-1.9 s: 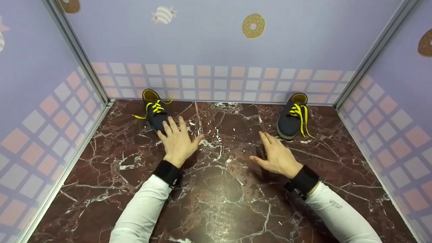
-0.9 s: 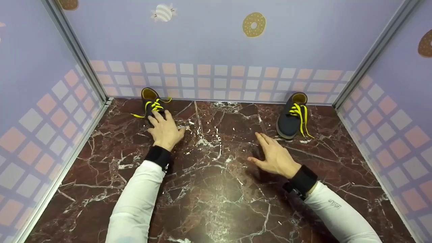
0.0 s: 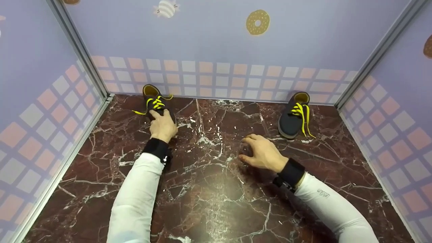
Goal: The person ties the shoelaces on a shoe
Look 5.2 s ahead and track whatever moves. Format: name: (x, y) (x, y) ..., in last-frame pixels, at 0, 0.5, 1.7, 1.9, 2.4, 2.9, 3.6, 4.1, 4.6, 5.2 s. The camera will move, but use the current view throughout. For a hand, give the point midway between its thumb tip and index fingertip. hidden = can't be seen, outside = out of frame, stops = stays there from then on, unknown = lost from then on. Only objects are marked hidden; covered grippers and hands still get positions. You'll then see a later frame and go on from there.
dark shoe with yellow laces: (157, 107) (159, 107) (162, 109) (166, 111) (173, 113) (176, 116) (177, 117) (177, 117) (180, 118) (183, 120)
left hand: (168, 116) (169, 119) (168, 124) (172, 125) (182, 129) (172, 117) (169, 111) (170, 115) (175, 116) (179, 119)
right hand: (238, 146) (236, 147) (232, 144) (231, 144) (228, 142) (202, 121) (185, 113) (184, 119) (186, 120) (190, 122)

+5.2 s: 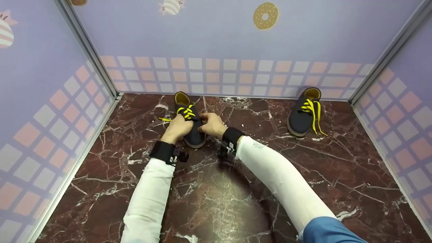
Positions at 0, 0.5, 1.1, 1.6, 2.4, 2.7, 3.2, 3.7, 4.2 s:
dark shoe with yellow laces: (190, 119) (192, 121) (198, 125) (205, 131) (213, 136) (215, 137) stops
left hand: (186, 117) (188, 119) (195, 122) (203, 127) (212, 133) (215, 134) (210, 118) (210, 102) (208, 109)
right hand: (196, 120) (200, 123) (204, 126) (212, 131) (221, 137) (224, 140) (221, 136) (218, 144) (221, 146)

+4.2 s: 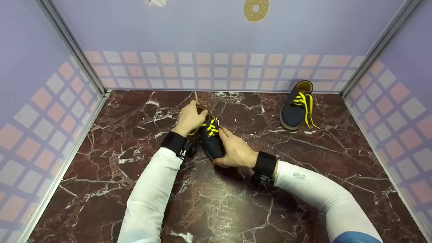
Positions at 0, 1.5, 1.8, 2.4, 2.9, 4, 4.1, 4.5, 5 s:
dark shoe with yellow laces: (211, 134) (217, 137) (218, 140) (233, 146) (232, 147) (233, 147) (233, 147) (232, 147) (230, 150)
left hand: (200, 104) (191, 129) (194, 138) (222, 151) (217, 142) (222, 130) (222, 128) (223, 121) (226, 118)
right hand: (214, 142) (236, 134) (240, 127) (235, 121) (242, 133) (244, 130) (246, 126) (246, 120) (241, 119)

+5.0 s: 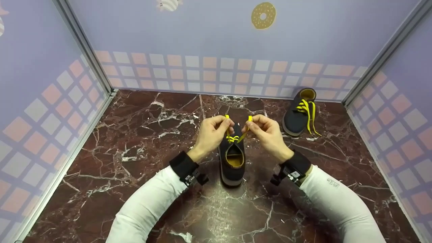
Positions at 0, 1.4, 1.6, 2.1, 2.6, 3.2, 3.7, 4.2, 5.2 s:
right hand: (245, 122) (233, 111) (237, 115) (241, 124) (234, 131) (234, 132) (231, 133) (232, 127) (244, 105)

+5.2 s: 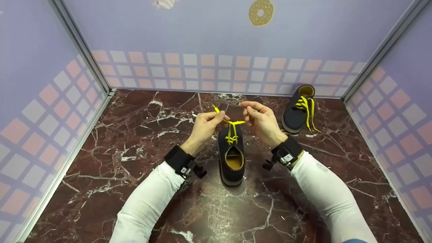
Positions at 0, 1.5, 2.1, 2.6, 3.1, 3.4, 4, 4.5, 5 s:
right hand: (243, 103) (256, 130) (236, 140) (238, 141) (240, 143) (242, 143) (241, 144) stops

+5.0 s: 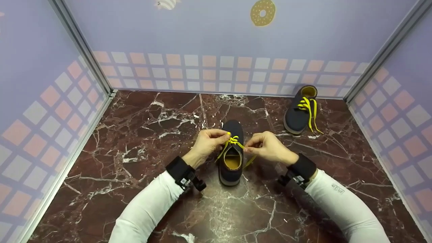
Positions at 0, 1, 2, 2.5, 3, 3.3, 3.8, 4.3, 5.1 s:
right hand: (242, 148) (246, 146) (241, 127) (220, 119) (208, 128) (216, 128) (228, 132) stops

